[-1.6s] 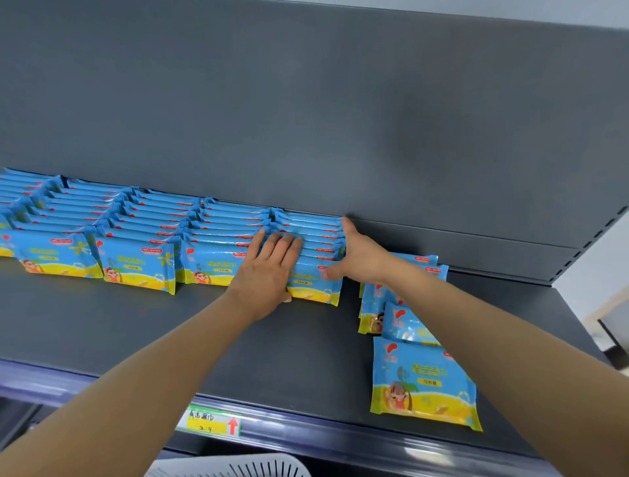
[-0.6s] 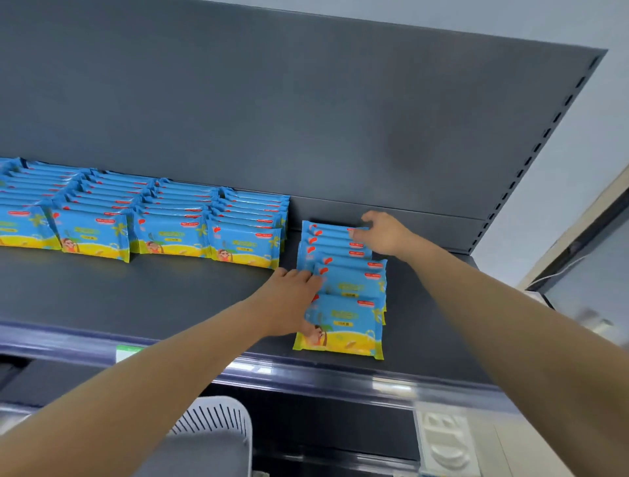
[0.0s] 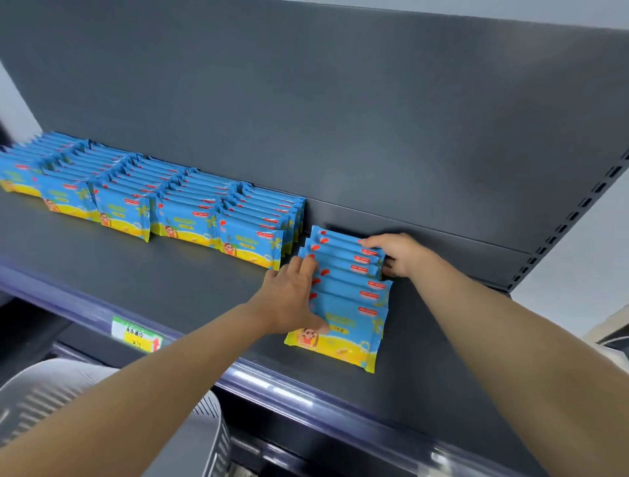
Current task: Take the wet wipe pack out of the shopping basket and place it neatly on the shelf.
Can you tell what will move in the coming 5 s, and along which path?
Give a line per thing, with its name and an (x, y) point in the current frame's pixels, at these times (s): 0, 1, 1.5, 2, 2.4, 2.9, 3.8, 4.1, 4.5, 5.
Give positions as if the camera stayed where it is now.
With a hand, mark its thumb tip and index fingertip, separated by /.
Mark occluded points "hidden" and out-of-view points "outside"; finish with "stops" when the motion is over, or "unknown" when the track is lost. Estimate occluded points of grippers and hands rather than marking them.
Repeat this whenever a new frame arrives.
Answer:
bunch of blue and yellow wet wipe packs: (342, 298) (333, 251) (330, 248) (330, 246) (325, 245) (319, 244) (317, 243) (317, 243) (325, 246) (324, 248)
left hand: (329, 328)/(318, 270) (317, 274)/(328, 222) (320, 276)/(326, 221) (320, 267)/(326, 217) (298, 279)/(308, 220) (238, 239)/(257, 202) (231, 254)/(253, 216) (259, 265)/(266, 216) (286, 277)/(298, 233) (284, 270)/(285, 226)
right hand: (360, 247)/(363, 249) (354, 210)/(348, 225) (363, 208)/(348, 221) (364, 210)/(352, 221) (330, 227)/(357, 213) (317, 270)/(325, 217) (312, 266)/(332, 221) (311, 269)/(335, 221) (329, 276)/(356, 231) (349, 278)/(376, 243)

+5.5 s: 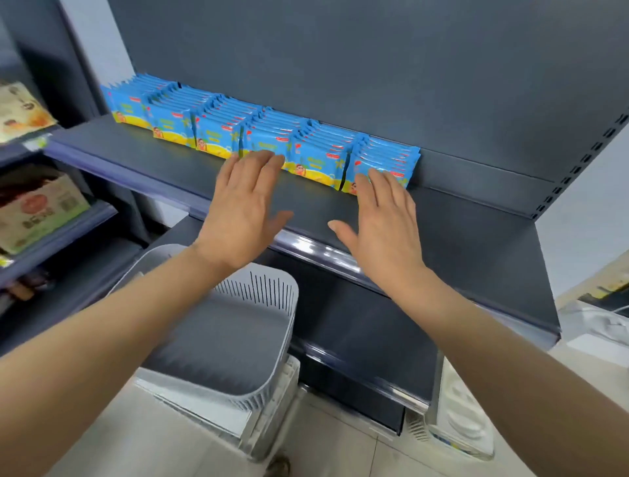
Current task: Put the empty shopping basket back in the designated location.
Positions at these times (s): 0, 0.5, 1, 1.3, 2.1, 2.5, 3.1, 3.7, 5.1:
gray plastic shopping basket: (214, 329) (214, 329) (212, 325) (215, 327) (241, 349) (317, 419) outside hidden hidden
left hand: (284, 213)/(275, 157) (154, 284)/(152, 244) (137, 278)/(134, 287) (143, 274)/(137, 290) (165, 270)/(152, 285) (264, 306)/(256, 321) outside outside unknown
right hand: (335, 225)/(363, 184) (260, 287)/(278, 254) (277, 307)/(305, 307) (289, 313)/(282, 323) (344, 362)/(327, 370) outside unknown

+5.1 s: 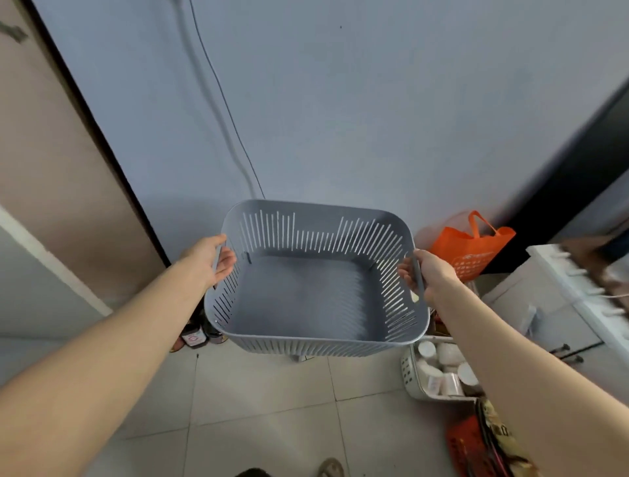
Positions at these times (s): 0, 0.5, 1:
gray plastic shopping basket: (316, 283) (336, 240) (337, 238)
left hand: (227, 237)/(228, 248) (268, 212)/(271, 220) (282, 221)/(285, 227)
right hand: (413, 251)/(400, 262) (403, 213)/(396, 220) (389, 214)/(384, 223)

